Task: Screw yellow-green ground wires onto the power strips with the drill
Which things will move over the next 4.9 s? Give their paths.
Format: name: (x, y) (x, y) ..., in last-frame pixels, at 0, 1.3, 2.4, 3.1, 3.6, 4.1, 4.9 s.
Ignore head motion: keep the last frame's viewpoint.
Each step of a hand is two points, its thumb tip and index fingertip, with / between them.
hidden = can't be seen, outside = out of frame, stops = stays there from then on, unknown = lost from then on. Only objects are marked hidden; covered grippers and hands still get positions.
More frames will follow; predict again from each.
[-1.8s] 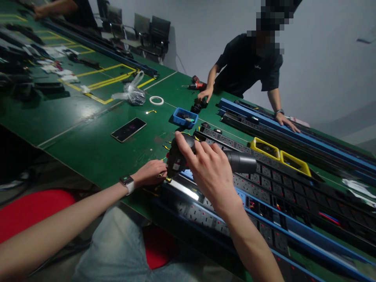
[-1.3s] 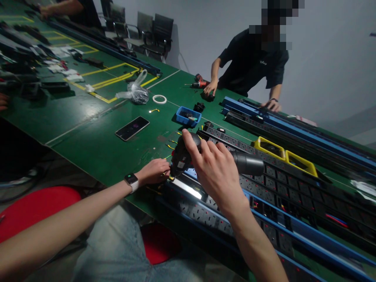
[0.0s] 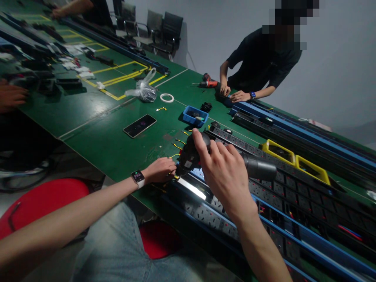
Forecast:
black cordless drill: (214, 159) (214, 159) (213, 156) (214, 159) (209, 164) (203, 162) (200, 170)
right hand: (206, 155)/(194, 129) (207, 155)/(193, 130) (210, 154)/(196, 132) (208, 158)/(196, 132) (202, 159)/(179, 139) (197, 159)/(173, 139) (200, 162)/(180, 140)

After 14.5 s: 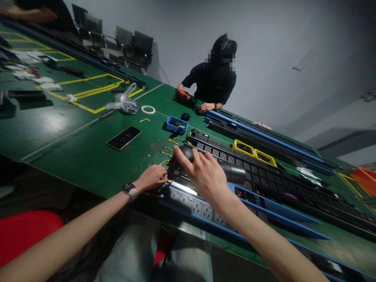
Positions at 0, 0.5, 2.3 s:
black cordless drill: (197, 165) (198, 164) (244, 166)
right hand: (193, 165)/(173, 146) (194, 164)/(175, 151) (237, 169)/(267, 150)

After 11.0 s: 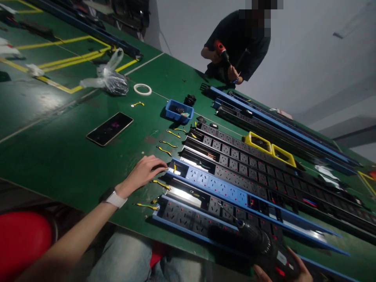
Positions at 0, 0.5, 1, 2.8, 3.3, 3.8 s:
black cordless drill: hidden (259, 197) hidden (214, 162) (193, 149) (204, 158)

